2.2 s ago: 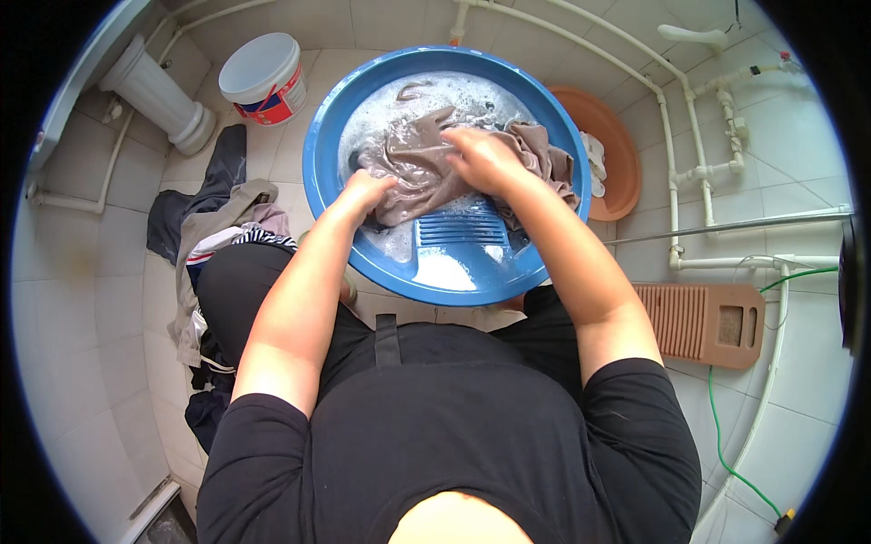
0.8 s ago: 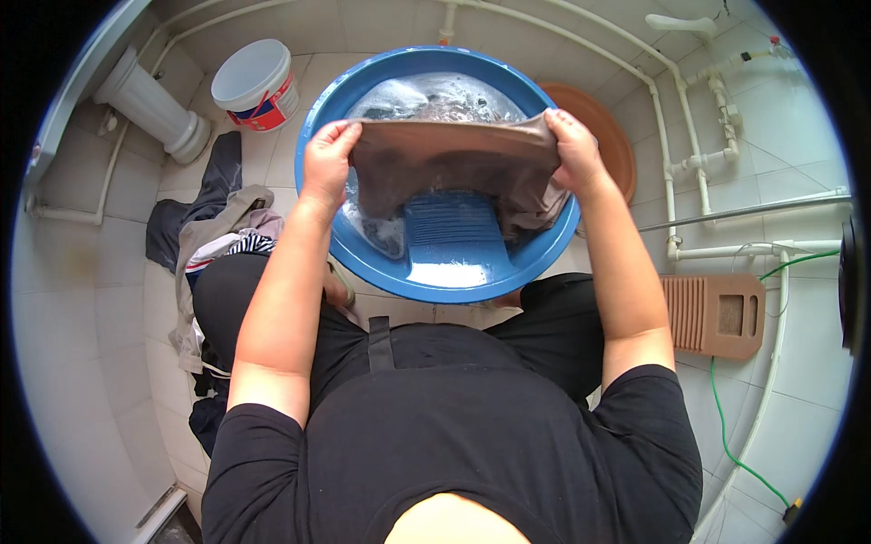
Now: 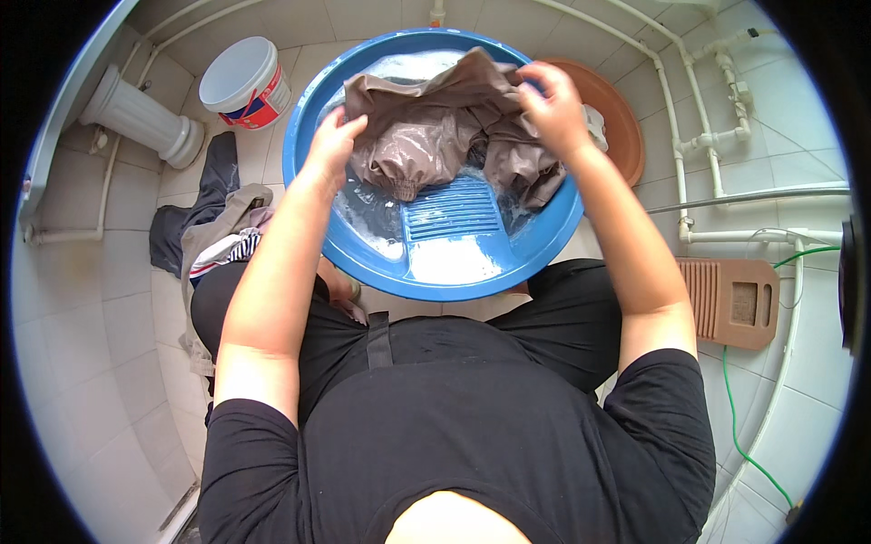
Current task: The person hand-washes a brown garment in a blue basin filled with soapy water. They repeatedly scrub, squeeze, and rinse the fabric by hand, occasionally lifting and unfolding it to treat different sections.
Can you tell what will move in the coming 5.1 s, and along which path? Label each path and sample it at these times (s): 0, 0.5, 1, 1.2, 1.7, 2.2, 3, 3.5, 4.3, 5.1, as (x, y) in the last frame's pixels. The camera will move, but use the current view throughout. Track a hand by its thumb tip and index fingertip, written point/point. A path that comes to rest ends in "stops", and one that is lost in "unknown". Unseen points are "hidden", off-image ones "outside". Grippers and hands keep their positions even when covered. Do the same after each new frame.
brown garment with elastic waistband: (456, 125) (475, 114) (471, 131) (473, 122) (458, 109) (475, 120) (445, 162) (412, 146) (435, 173) (467, 182)
left hand: (366, 114)/(361, 105) (395, 119)/(397, 109) (443, 119)/(434, 104) (415, 93)/(407, 89) (360, 30)/(347, 39) (403, 108)/(386, 88) (369, 166)/(383, 171) (300, 92)/(321, 79) (484, 309)/(477, 251) (423, 171)/(426, 135)
right hand: (520, 92)/(521, 77) (448, 143)/(446, 128) (448, 110)/(446, 95) (494, 100)/(487, 57) (566, 93)/(566, 74) (569, 90)/(558, 73) (481, 231)/(481, 201) (413, 241)/(399, 206) (447, 208)/(455, 187) (513, 171)/(496, 162)

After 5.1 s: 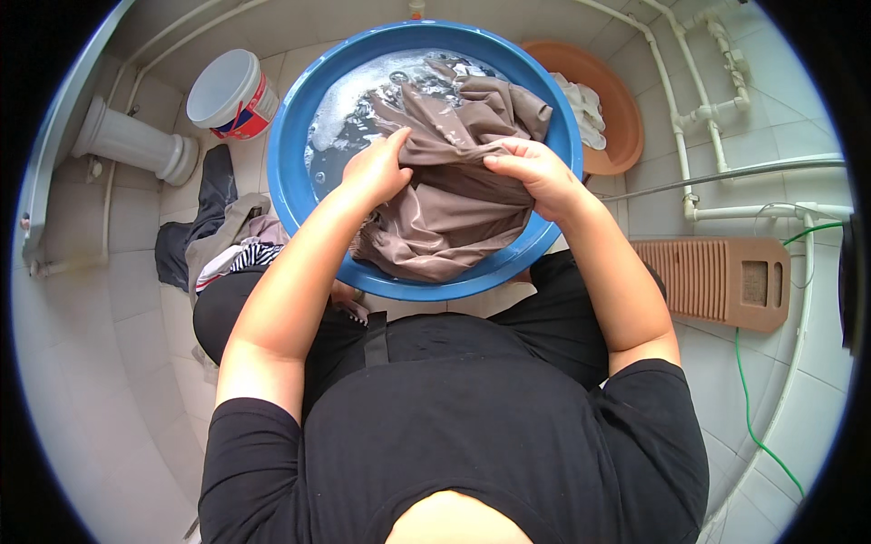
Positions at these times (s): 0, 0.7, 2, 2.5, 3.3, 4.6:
brown garment with elastic waistband: (449, 177) (476, 153) (504, 140) (480, 136) (415, 81) (424, 181)
left hand: (406, 169)/(406, 133) (429, 42)/(430, 20) (411, 80)/(454, 92) (390, 98)/(398, 80) (234, 41)/outside (374, 232)/(346, 230)
right hand: (491, 162)/(475, 155) (553, 138)/(520, 134) (635, 109)/(588, 80) (585, 98)/(565, 80) outside (517, 168)/(515, 175)

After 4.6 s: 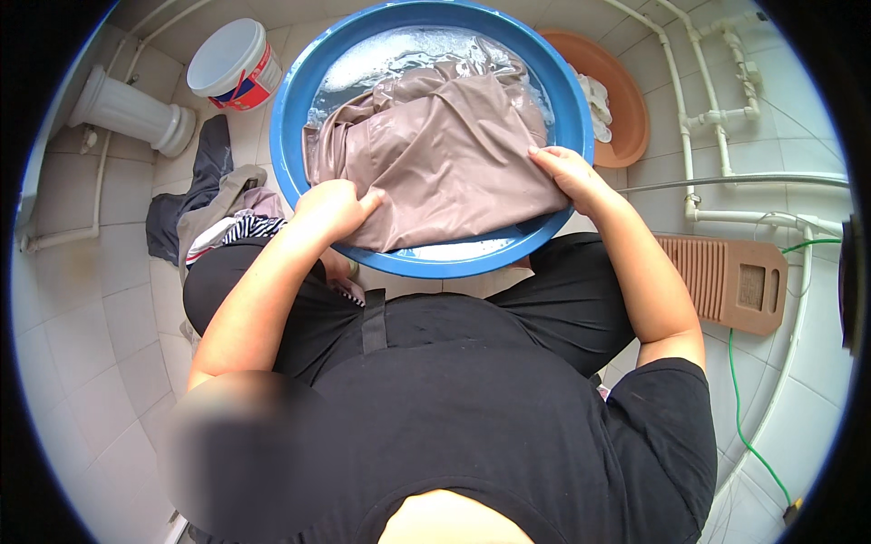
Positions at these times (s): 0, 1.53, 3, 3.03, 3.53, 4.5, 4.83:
brown garment with elastic waistband: (435, 156) (431, 120) (431, 133) (426, 135) (429, 125) (423, 141) (425, 150)
left hand: (379, 205)/(349, 202) (422, 109)/(404, 72) (400, 107)/(413, 112) (401, 109)/(415, 115) (399, 132)/(423, 134) (415, 150)/(439, 154) (417, 148)/(446, 152)
right hand: (531, 151)/(527, 159) (437, 89)/(463, 83) (404, 115)/(415, 130) (409, 112)/(418, 128) (381, 154)/(392, 166) (409, 164)/(421, 177) (426, 138)/(437, 156)

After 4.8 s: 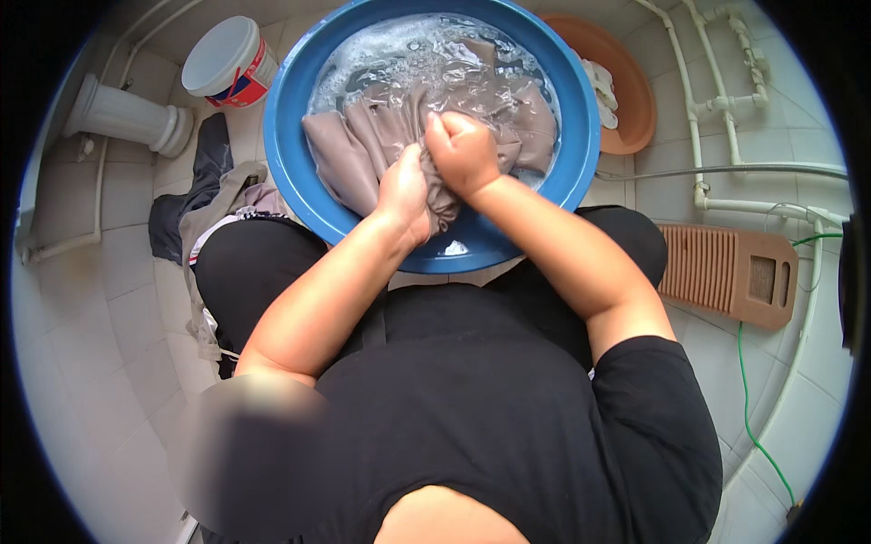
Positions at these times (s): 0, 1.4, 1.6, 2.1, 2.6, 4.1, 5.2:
brown garment with elastic waistband: (422, 140) (421, 123) (426, 122) (430, 118) (429, 136) (431, 177) (421, 166)
left hand: (413, 139)/(444, 141) (395, 128)/(416, 135) (403, 128)/(422, 135) (398, 141)/(420, 139) (378, 108)/(393, 109) (423, 224)/(397, 192) (341, 114)/(346, 85)
right hand: (422, 127)/(434, 146) (400, 152)/(409, 160) (401, 150)/(407, 155) (401, 145)/(410, 152) (426, 121)/(439, 115) (488, 171)/(499, 163) (452, 183)/(457, 176)

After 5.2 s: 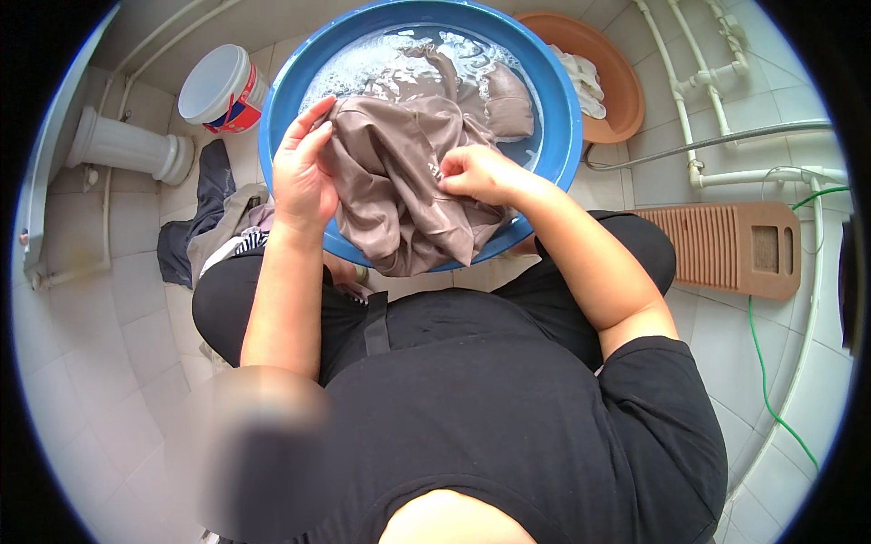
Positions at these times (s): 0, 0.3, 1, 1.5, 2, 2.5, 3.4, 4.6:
brown garment with elastic waistband: (408, 170) (424, 167) (419, 150) (418, 158) (419, 153) (417, 165) stops
left hand: (327, 126)/(329, 99) (362, 166)/(353, 141) (381, 153)/(399, 141) (386, 138)/(409, 140) (388, 155)/(408, 158) (350, 117)/(387, 118) (372, 124)/(395, 129) (375, 128)/(374, 130)
right hand: (442, 184)/(447, 178) (498, 85)/(493, 78) (368, 202)/(382, 195) (394, 141)/(407, 157) (366, 190)/(395, 200) (497, 75)/(478, 79) (460, 74)/(436, 85) (427, 132)/(417, 110)

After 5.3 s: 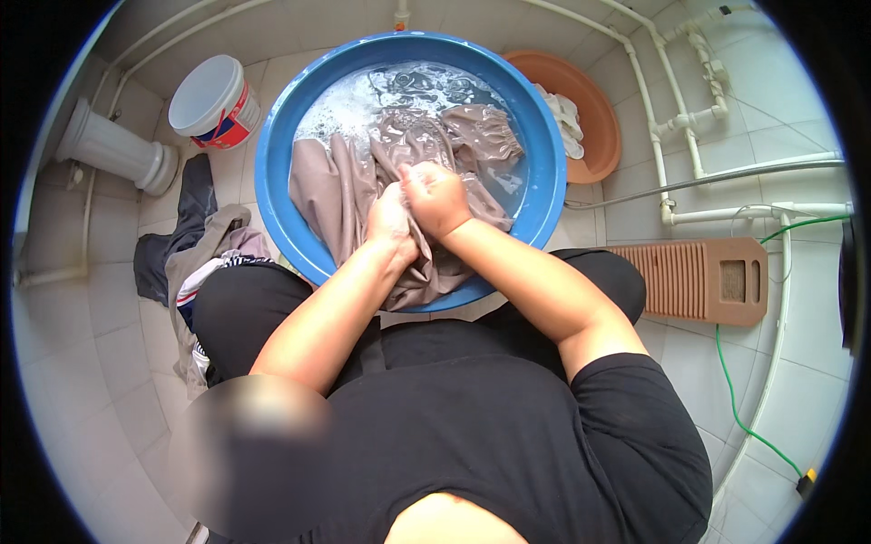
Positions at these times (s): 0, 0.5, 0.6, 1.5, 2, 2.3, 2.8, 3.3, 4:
left hand: (392, 175)/(413, 176) (372, 154)/(388, 156) (355, 155)/(368, 157) (384, 181)/(403, 186) (392, 181)/(405, 229) (396, 238)/(371, 211) (378, 209)/(376, 188) (367, 168)/(379, 173) (378, 183)/(392, 195)
right hand: (395, 178)/(401, 184) (421, 165)/(428, 164) (427, 190)/(439, 176) (388, 191)/(391, 203) (418, 193)/(433, 203) (426, 210)/(451, 214) (464, 153)/(462, 137) (366, 267)/(376, 252) (375, 232)/(390, 242)

